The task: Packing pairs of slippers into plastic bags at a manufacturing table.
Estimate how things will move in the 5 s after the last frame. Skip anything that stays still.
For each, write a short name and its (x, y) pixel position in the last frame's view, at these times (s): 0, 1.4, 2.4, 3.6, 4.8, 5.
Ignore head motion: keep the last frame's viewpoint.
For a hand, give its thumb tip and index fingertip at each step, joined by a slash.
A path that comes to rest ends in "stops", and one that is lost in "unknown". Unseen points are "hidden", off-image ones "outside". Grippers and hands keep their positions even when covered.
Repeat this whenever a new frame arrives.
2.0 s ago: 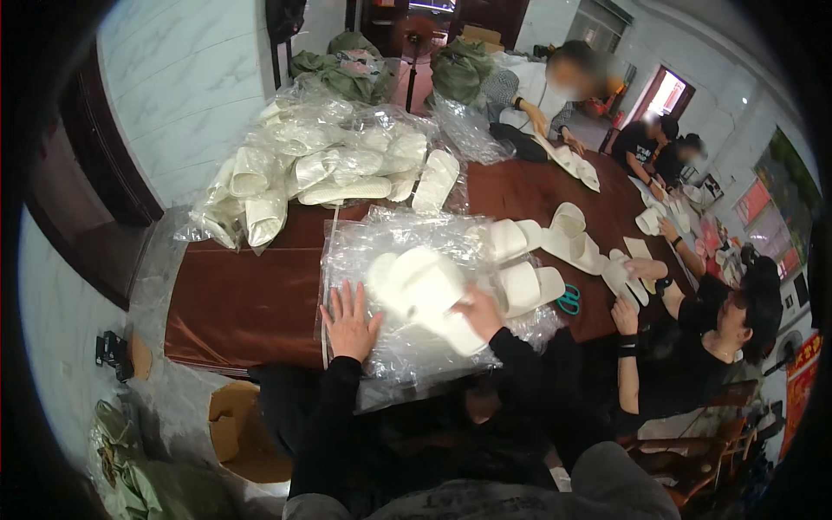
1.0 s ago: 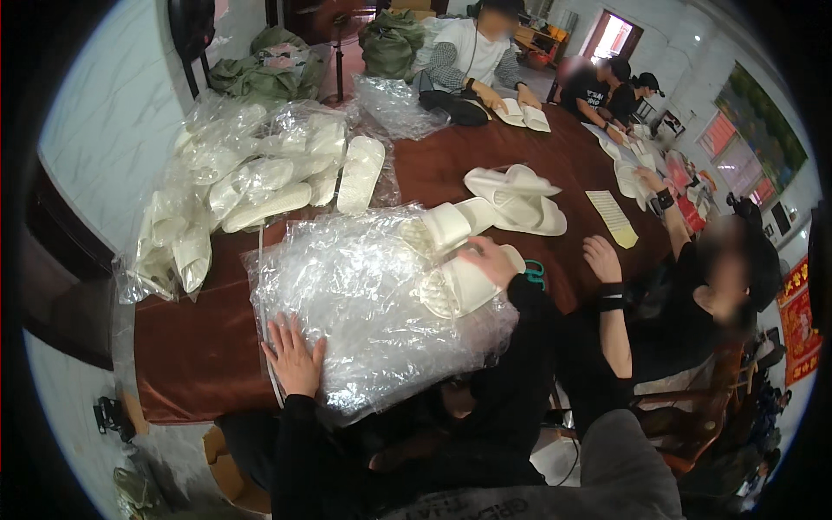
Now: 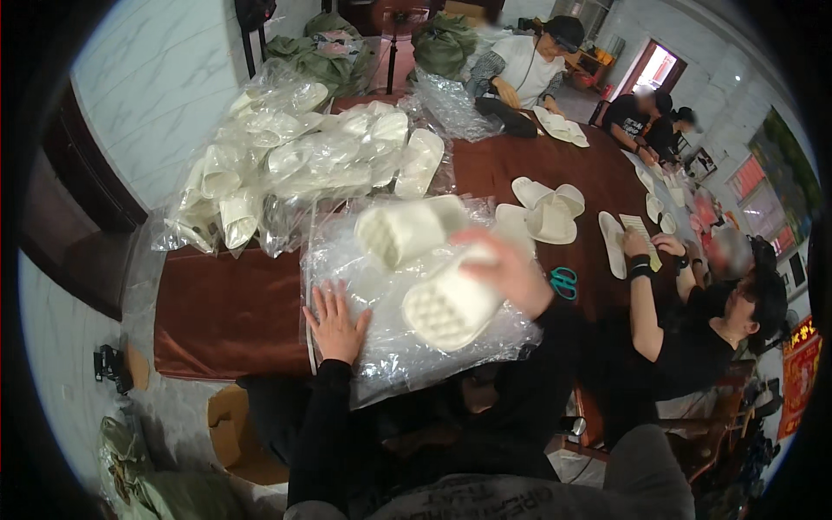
pair of white slippers: (435, 270) (431, 289) stops
teal-handled scissors: (563, 282) (556, 286) (495, 274) (530, 259) (453, 279) (453, 279)
clear plastic bag: hidden (282, 292) (315, 299) (330, 283) (247, 474) (267, 481)
thin plastic ties: hidden hidden hidden hidden (365, 271) (236, 308)
left hand: (366, 313)/(338, 286) (283, 271)/(281, 267) (363, 322)/(372, 316) (332, 285)/(344, 280) (220, 503)/(221, 493) (252, 505)/(257, 497)
right hand: (464, 273)/(455, 244) (565, 298)/(562, 275) (493, 288)/(481, 264) (530, 268)/(530, 247) (356, 275)/(360, 279) (255, 327)/(262, 327)

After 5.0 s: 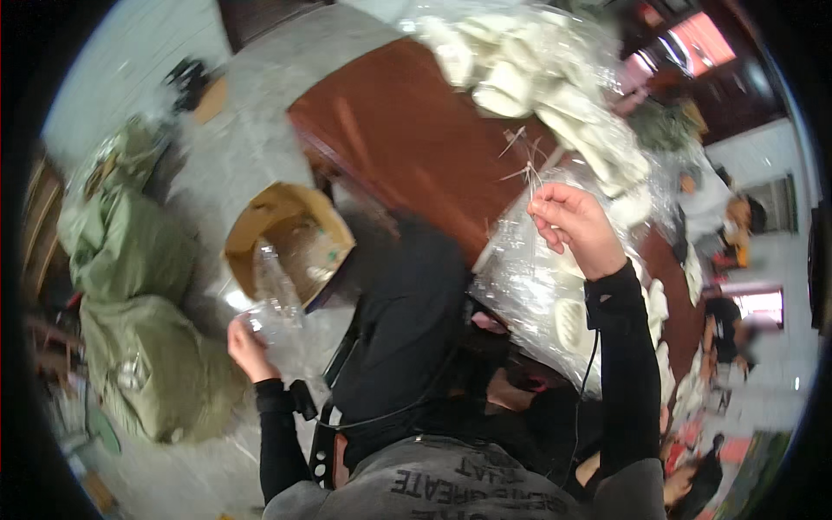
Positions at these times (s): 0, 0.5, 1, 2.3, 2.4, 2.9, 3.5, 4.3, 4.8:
pair of white slippers: (572, 305) (572, 305) (587, 299) (565, 256) (565, 251) (640, 281) (673, 347) stops
teal-handled scissors: (606, 308) (606, 308) (606, 308) (606, 308) (606, 308) (606, 308) (596, 312) (613, 350) (618, 360)
clear plastic bag: (277, 309) (287, 338) (434, 245) (503, 209) (528, 217) (517, 236) (489, 231) (529, 204) (461, 172)
left hand: (236, 320)/(248, 315) (262, 345)/(270, 339) (494, 262)/(494, 260) (532, 204)/(535, 201) (554, 201)/(555, 202) (538, 238)/(538, 239) (520, 260)/(527, 256) (546, 209)/(551, 206) (464, 147)/(469, 142)
right hand: (532, 206)/(528, 210) (310, 206)/(306, 203) (599, 333)/(607, 327) (613, 323)/(612, 320) (611, 329)/(613, 325) (657, 329)/(663, 323) (580, 317)/(582, 302) (612, 361)/(613, 351) (612, 376)/(617, 362)

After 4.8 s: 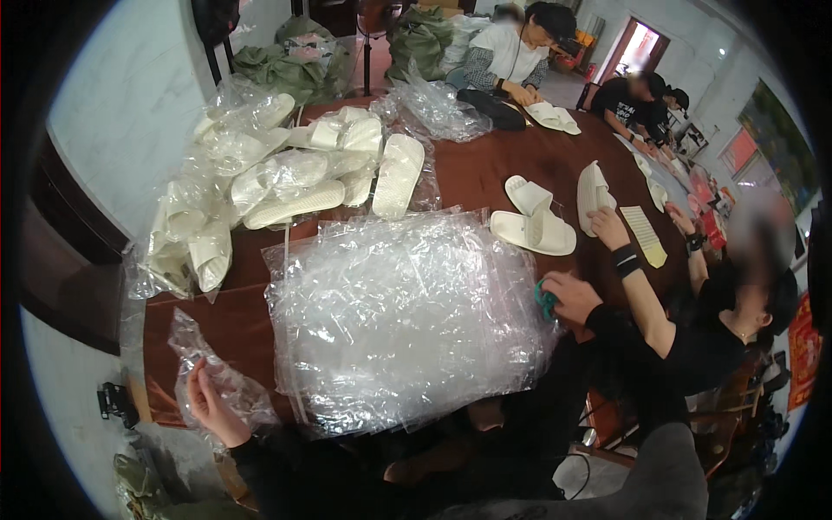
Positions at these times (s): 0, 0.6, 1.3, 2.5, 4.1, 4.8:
teal-handled scissors: (545, 296) (470, 202) (483, 194) stops
clear plastic bag: (218, 383) (210, 379) (256, 462) (431, 453) (438, 438) (424, 439)
left hand: (199, 372)/(202, 359) (190, 379)/(192, 367) (189, 509)/(180, 502) (357, 491)/(341, 458) (313, 427)/(287, 399) (219, 411)/(216, 400)
right hand: (558, 310)/(548, 295) (476, 200)/(465, 193) (392, 433)/(362, 425) (507, 408)/(515, 384) (554, 359)/(537, 329) (581, 359)/(564, 351)

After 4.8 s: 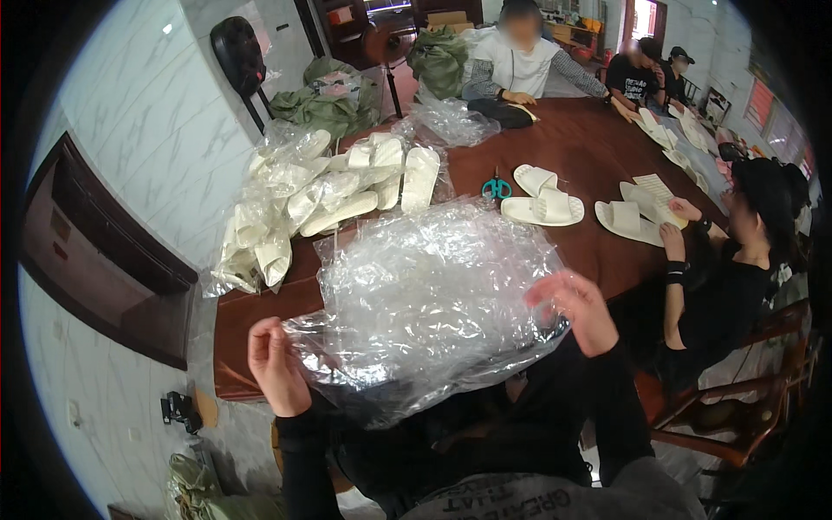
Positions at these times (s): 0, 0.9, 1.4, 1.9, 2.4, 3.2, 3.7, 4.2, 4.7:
clear plastic bag: (416, 344) (400, 301) (407, 285) (406, 291) hidden hidden hidden hidden hidden
left hand: (273, 328)/(272, 321) (265, 334)/(270, 329) (317, 358)/(319, 354) (370, 303)/(358, 271) (359, 308)/(344, 291) (361, 304)/(349, 304) (410, 329)/(402, 291) (419, 304)/(416, 272) unknown
right hand: (556, 286)/(541, 282) (560, 234)/(564, 231) (533, 300)/(526, 297) (423, 310)/(405, 278) (454, 291)/(451, 268) (539, 246)/(537, 245) (448, 290)/(440, 251) (448, 283)/(434, 254) (471, 264)/(464, 240)

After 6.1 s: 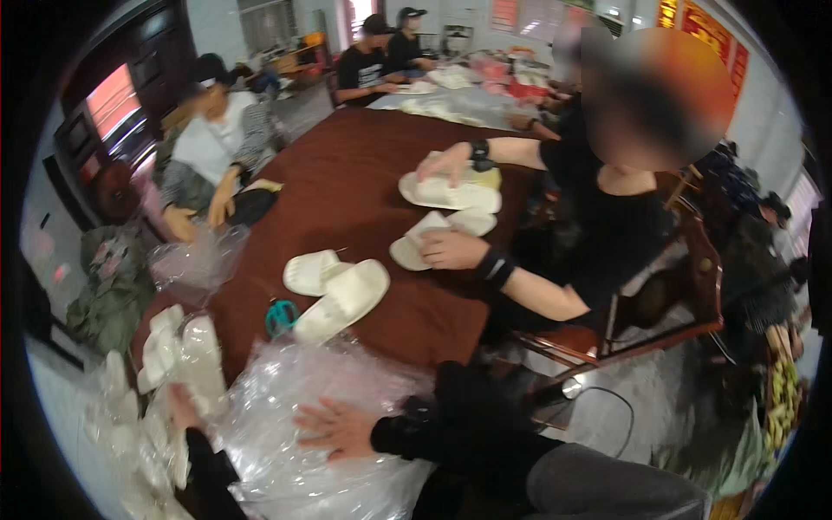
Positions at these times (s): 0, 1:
bagged pair of white slippers: (202, 364) (292, 462)
left hand: (177, 390)/(172, 385) (375, 511)/(361, 494)
right hand: (332, 466)/(299, 446) (347, 387)/(325, 391)

